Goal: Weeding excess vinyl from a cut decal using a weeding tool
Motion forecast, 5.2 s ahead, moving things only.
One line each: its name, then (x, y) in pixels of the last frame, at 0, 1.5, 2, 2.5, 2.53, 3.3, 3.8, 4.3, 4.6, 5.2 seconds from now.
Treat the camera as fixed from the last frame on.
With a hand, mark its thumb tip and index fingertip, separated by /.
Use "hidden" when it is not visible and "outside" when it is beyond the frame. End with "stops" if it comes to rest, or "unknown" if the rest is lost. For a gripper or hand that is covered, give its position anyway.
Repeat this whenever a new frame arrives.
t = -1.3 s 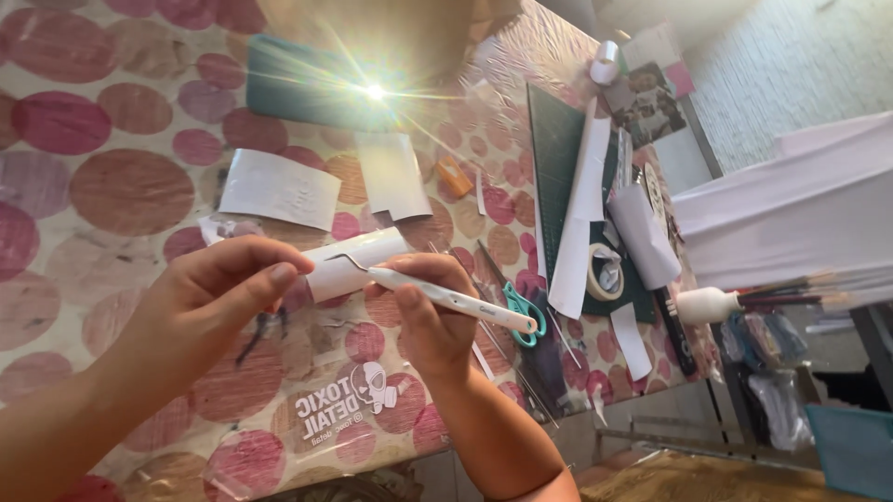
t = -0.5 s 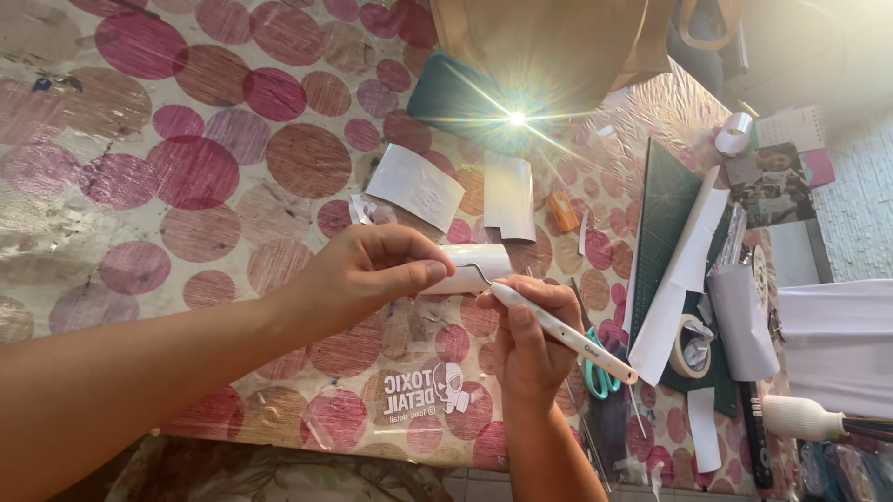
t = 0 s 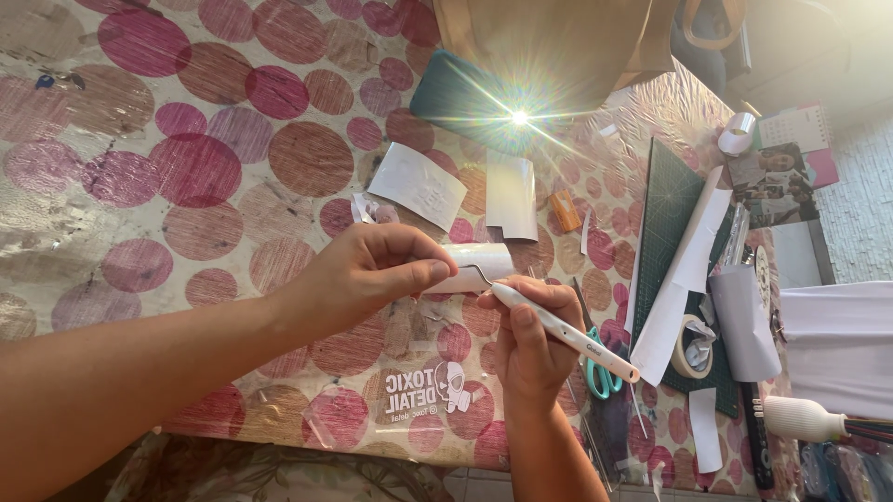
white weeding hook tool: (557, 328) (650, 388) (520, 491) (509, 477) (509, 476) (506, 463) stops
left hand: (445, 269)/(456, 273) (429, 347)/(441, 324) (389, 391)/(397, 384) (386, 378)/(385, 402) (388, 380)/(383, 403) (388, 399)/(380, 416) (380, 409)/(379, 422) (385, 398)/(371, 412) (381, 399)/(366, 416) (392, 406)/(377, 408)
right hand: (525, 309)/(527, 291) (624, 357)/(623, 350) (499, 472)/(498, 463) (486, 458)/(487, 454) (486, 458)/(487, 454) (482, 447)/(480, 445) stops

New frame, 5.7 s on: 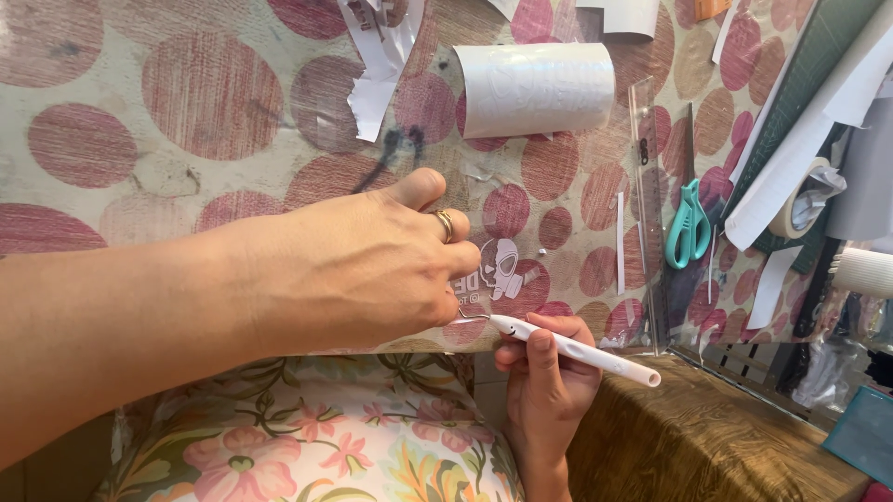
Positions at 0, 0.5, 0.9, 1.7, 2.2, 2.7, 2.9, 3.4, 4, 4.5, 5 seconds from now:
white weeding hook tool: (569, 347) (571, 344) (577, 354) (560, 380) (544, 390) (548, 387) (550, 387) (551, 386) (554, 386) (550, 388) (548, 391)
left hand: (416, 282)/(392, 297) (420, 257)/(398, 261) (421, 286)/(391, 300) (411, 284)/(393, 297) (415, 290)/(391, 305) (412, 287)/(391, 302) (409, 288)/(392, 303) stops
right hand: (543, 331)/(534, 324) (542, 324)/(535, 322) (549, 341)/(548, 327) (513, 351)/(526, 347) (499, 358)/(518, 356) (500, 354)/(523, 355) (502, 353)/(523, 354) (501, 353)/(523, 354) (505, 352)/(525, 354) (501, 355)/(520, 357) (499, 357)/(517, 359)

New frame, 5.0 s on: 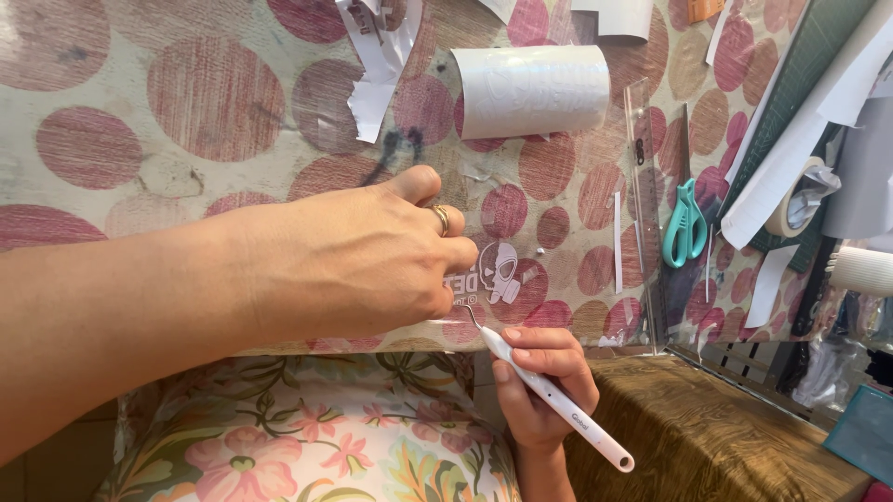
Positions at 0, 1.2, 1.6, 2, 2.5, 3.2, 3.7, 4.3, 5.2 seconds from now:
clear transfer sheet with white Toxic Detail decal: (466, 279) (465, 278) (465, 277) (464, 279) (465, 278) (466, 279) (464, 278) (463, 278) (464, 257)
left hand: (409, 287)/(395, 302) (414, 295)/(396, 304) (414, 289)/(397, 300) (413, 294)/(394, 305) (412, 295)/(395, 305) (416, 295)/(400, 306) (414, 291)/(397, 306) (411, 289)/(394, 307) (421, 263)/(418, 287)
right hand: (501, 360)/(519, 362) (504, 353)/(521, 355) (505, 354)/(522, 358) (504, 353)/(522, 356) (505, 353)/(522, 356) (522, 372)/(532, 362) (508, 357)/(523, 355) (513, 349)/(523, 350) (517, 360)/(537, 359)

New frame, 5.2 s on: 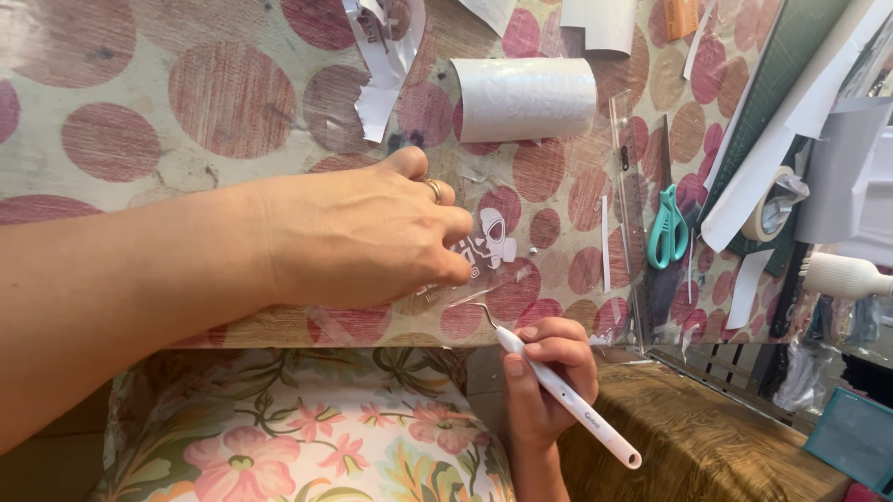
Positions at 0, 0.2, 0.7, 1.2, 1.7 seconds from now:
clear transfer sheet with white Toxic Detail decal: (465, 257) (475, 259) (460, 274) stops
left hand: (424, 262)/(420, 285) (426, 261)/(434, 282) (424, 259)/(432, 277) (420, 272)/(408, 273) (452, 239)/(419, 237)
right hand: (514, 355)/(534, 354) (517, 358)/(540, 353) (528, 365)/(552, 364) (500, 352)/(523, 364) (514, 360)/(537, 367)

